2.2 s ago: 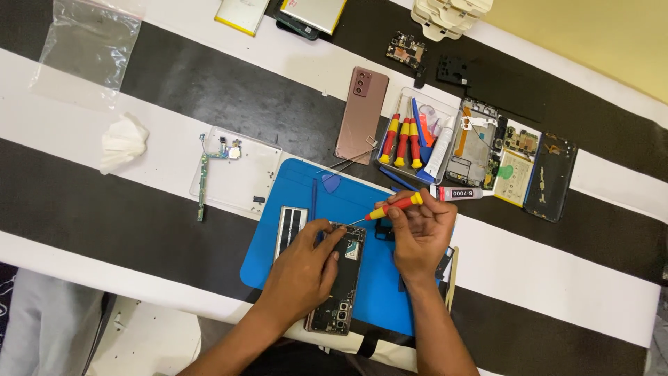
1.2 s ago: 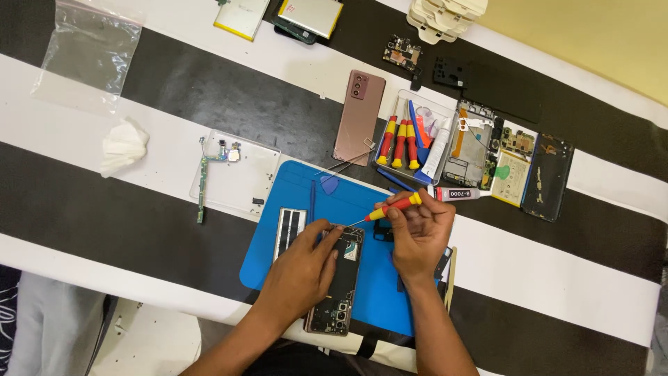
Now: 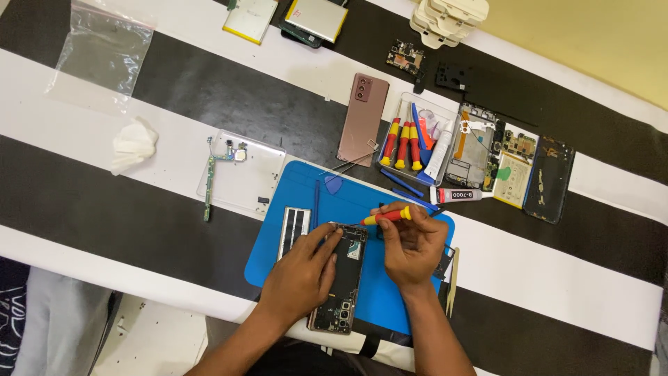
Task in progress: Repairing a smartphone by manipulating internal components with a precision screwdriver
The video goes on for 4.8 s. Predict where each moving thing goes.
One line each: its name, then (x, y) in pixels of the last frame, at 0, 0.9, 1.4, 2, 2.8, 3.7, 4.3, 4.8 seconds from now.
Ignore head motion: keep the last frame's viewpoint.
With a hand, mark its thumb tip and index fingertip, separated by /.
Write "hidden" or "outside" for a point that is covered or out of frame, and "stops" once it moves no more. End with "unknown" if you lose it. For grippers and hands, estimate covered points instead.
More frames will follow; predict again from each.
red and yellow precision screwdriver: (381, 217) (365, 225) (366, 225) (363, 225) (349, 225) (356, 223) stops
right hand: (384, 224)/(410, 210) (375, 230)/(374, 218) (356, 234)/(380, 228) (364, 231)/(377, 233) (360, 227)/(348, 223) (367, 219)/(366, 221) (363, 219)/(363, 225) (366, 220)/(368, 222)

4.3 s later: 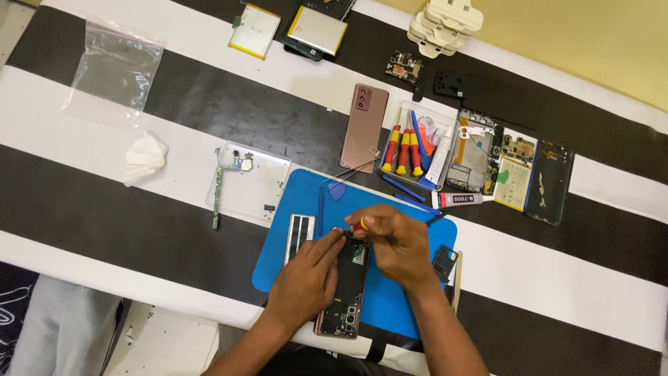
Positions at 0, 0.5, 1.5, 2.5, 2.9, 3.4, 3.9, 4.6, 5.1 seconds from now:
red and yellow precision screwdriver: (358, 225) (362, 225) (372, 216) (292, 160) (293, 160) (310, 164) (386, 214) (397, 242) (396, 242)
left hand: (334, 261)/(345, 236) (335, 260)/(344, 236) (336, 260)/(345, 236) (332, 261)/(343, 236) (333, 262)/(344, 237) (335, 263)/(345, 237) (324, 258)/(333, 241) (349, 254)/(348, 247) (350, 257)/(347, 242)
right hand: (366, 223)/(366, 228) (368, 224)/(371, 226) (376, 221)/(391, 210) (293, 165)/(304, 147) (294, 164)/(303, 150) (312, 167)/(324, 151) (398, 217)/(426, 212) (408, 245)/(434, 239) (409, 245)/(432, 240)

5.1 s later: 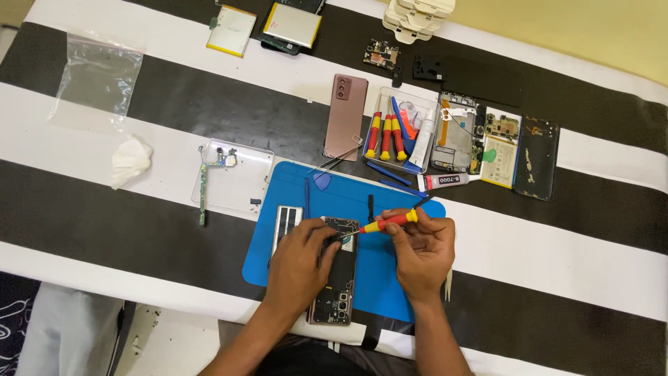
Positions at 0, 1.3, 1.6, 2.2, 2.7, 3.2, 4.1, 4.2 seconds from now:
red and yellow precision screwdriver: (380, 225) (389, 232) (391, 236) (390, 238) stops
left hand: (337, 244)/(333, 230) (336, 221)/(340, 226) (334, 227)/(339, 234) (334, 227)/(342, 241) stops
right hand: (393, 227)/(415, 219) (397, 239)/(431, 232) (401, 242)/(434, 235) (398, 243)/(432, 234) (400, 245)/(434, 240) (399, 244)/(433, 236) stops

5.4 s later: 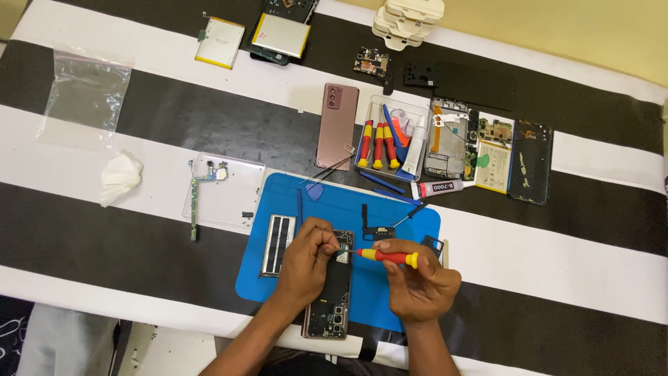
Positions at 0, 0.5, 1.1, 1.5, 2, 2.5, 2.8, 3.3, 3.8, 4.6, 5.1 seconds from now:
red and yellow precision screwdriver: (380, 255) (382, 246) (375, 231) (373, 230) (373, 229) (372, 231) (362, 235) (349, 228) (352, 234) (360, 226) (355, 226)
left hand: (331, 243)/(337, 249) (325, 236)/(329, 232) (326, 237)/(329, 226) (325, 237)/(329, 227) (325, 235)/(331, 228) (327, 236)/(331, 229) (326, 234)/(331, 227) (317, 234)/(326, 228) (297, 264)/(307, 261) (232, 230)/(243, 231) (228, 230)/(238, 228)
right hand: (388, 262)/(414, 250) (394, 252)/(426, 245) (384, 233)/(408, 228) (384, 233)/(408, 226) (385, 232)/(408, 226) (381, 234)/(404, 228) (365, 239)/(376, 233) (343, 240)/(352, 228) (354, 238)/(353, 235) (356, 231)/(360, 224) (346, 237)/(364, 225)

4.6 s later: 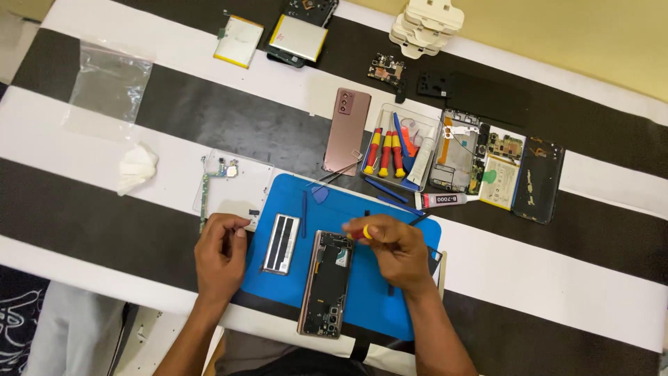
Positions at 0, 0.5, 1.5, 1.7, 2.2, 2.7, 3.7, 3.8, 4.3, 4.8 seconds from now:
red and yellow precision screwdriver: (358, 234) (354, 233) (353, 237) (353, 236) (353, 235) (352, 241) (407, 270) (410, 269) (432, 310) (425, 318)
left hand: (238, 227)/(247, 227) (233, 226)/(243, 224) (233, 227)/(241, 224) (232, 226)/(241, 224) (232, 227)/(238, 224) (226, 228)/(235, 223) (237, 170)/(235, 172) (233, 168)/(232, 172) (336, 258)/(341, 271) (335, 273)/(345, 293)
right hand: (355, 238)/(358, 232) (345, 242)/(362, 234) (351, 237)/(352, 243) (348, 232)/(345, 240) (351, 227)/(354, 235) (356, 241)/(360, 245) (417, 271)/(440, 265) (421, 270)/(445, 262) (458, 324)/(518, 342) (455, 328)/(506, 334)

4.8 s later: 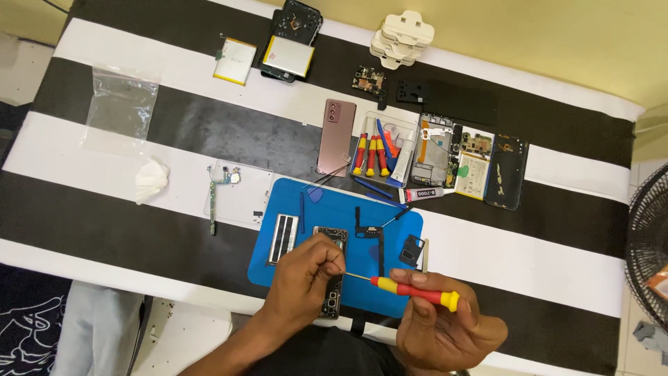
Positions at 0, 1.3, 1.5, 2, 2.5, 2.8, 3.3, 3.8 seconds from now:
red and yellow precision screwdriver: (402, 289) (388, 285) (385, 280) (390, 269) (387, 250) (372, 227) (360, 223) (358, 223)
left hand: (331, 260)/(339, 275) (329, 257)/(338, 267) (328, 256)/(335, 266) (334, 251)/(343, 252) (312, 232)/(315, 225) (325, 243)/(321, 227) stops
right hand: (424, 295)/(461, 296) (401, 295)/(430, 290) (391, 288)/(402, 277) (400, 275)/(431, 275) (399, 256)/(426, 250) (378, 229)/(403, 222) (366, 225)/(385, 215) (364, 223)/(383, 214)

